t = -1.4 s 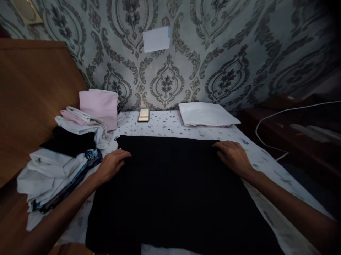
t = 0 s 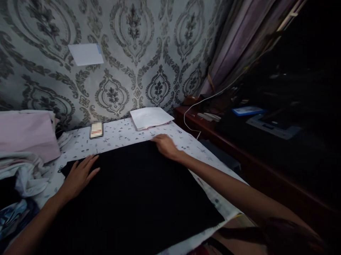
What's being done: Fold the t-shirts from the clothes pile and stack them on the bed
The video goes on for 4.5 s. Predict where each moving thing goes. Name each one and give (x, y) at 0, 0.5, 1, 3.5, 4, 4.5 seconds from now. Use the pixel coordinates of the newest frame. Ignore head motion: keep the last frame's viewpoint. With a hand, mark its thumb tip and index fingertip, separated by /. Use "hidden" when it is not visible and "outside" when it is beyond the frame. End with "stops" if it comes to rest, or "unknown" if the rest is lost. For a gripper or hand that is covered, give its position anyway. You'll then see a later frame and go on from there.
black t-shirt: (131, 195) (138, 197) (137, 198) (130, 176) (122, 182) (123, 177)
left hand: (97, 167)/(98, 156) (97, 164)/(90, 155) (87, 162)/(77, 156) (62, 197)/(65, 201) (57, 206)/(57, 204) unknown
right hand: (155, 144)/(148, 142) (150, 145)/(153, 137) (153, 144)/(156, 135) (181, 167)/(182, 169) (188, 170)/(184, 158) (187, 170)/(180, 160)

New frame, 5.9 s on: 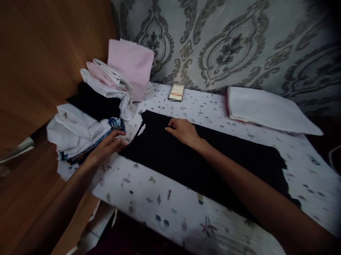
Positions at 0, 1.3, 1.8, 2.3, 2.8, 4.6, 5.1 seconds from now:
black t-shirt: (202, 156) (189, 153) (186, 153) (201, 162) (202, 165) (193, 161) (192, 159)
left hand: (125, 139)/(125, 136) (120, 153)/(120, 160) (116, 154)/(120, 152) (129, 151)/(127, 155) (129, 155)/(125, 153) unknown
right hand: (166, 128)/(168, 128) (165, 133)/(167, 135) (181, 154)/(183, 151) (175, 179)/(173, 180) (186, 172)/(182, 166) (335, 229)/(323, 237) outside

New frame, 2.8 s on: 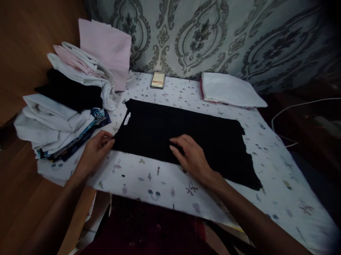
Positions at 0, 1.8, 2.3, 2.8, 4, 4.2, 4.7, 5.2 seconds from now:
black t-shirt: (184, 138) (177, 138) (176, 135) (178, 138) (194, 139) (186, 134) (176, 133) (175, 130)
right hand: (171, 147)/(167, 144) (272, 166)/(266, 174) (298, 188)/(278, 186) (273, 191)/(272, 199) (153, 129)/(148, 121) (139, 129)/(133, 122) (134, 135)/(131, 128) (123, 151)/(124, 154)

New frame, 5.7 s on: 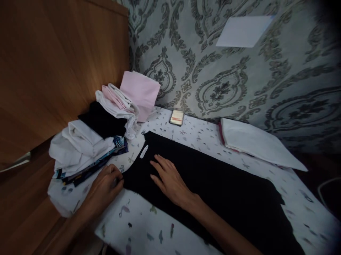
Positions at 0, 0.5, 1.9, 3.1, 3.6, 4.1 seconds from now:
black t-shirt: (205, 188) (204, 193) (206, 199) (193, 186) (204, 193) (202, 190)
right hand: (153, 175)/(150, 163) (168, 195)/(170, 195) (182, 201)/(178, 197) (205, 213)/(200, 200) outside/(311, 254) (270, 248)/(264, 221)

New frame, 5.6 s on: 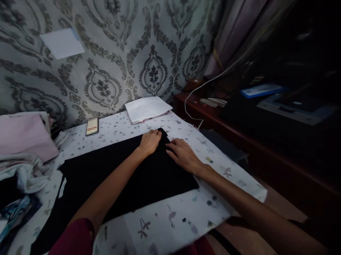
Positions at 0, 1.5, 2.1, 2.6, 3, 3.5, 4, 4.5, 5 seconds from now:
black t-shirt: (121, 177) (127, 177) (135, 175) (132, 175) (120, 175) (116, 179) (116, 180) (120, 179) (125, 182)
left hand: (158, 138)/(159, 137) (151, 138)/(153, 134) (106, 156)/(110, 152) (111, 155)/(112, 146) (119, 161)/(120, 154) (174, 166)/(173, 167) (171, 163)/(172, 160) (157, 137)/(160, 137) (159, 133)/(163, 134)
right hand: (167, 150)/(164, 146) (156, 130)/(151, 126) (151, 141)/(150, 132) (151, 141)/(150, 132) (160, 132)/(156, 130) (197, 160)/(190, 155) (183, 176)/(173, 169) (186, 172)/(182, 167) (183, 174)/(190, 177)

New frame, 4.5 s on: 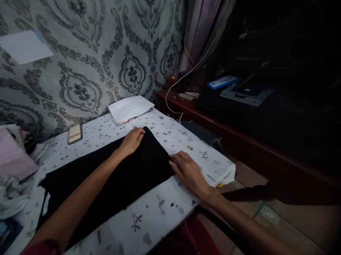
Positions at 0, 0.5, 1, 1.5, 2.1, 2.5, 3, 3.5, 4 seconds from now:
black t-shirt: (109, 181) (116, 183) (87, 189) (84, 194) (81, 195) (81, 199) (86, 192) (88, 192) (78, 195)
left hand: (142, 135)/(146, 134) (144, 131)/(148, 131) (96, 143)/(102, 142) (85, 159)/(91, 156) (81, 158)/(90, 153) (104, 147)/(107, 143) (116, 136)/(116, 137) (117, 136)/(118, 136) (115, 200)/(116, 195)
right hand: (171, 162)/(168, 158) (169, 165)/(175, 166) (114, 193)/(112, 199) (104, 207)/(101, 217) (88, 226)/(91, 216) (92, 209)/(90, 188) (83, 212)/(87, 187) (85, 212)/(89, 187) (119, 159)/(113, 156)

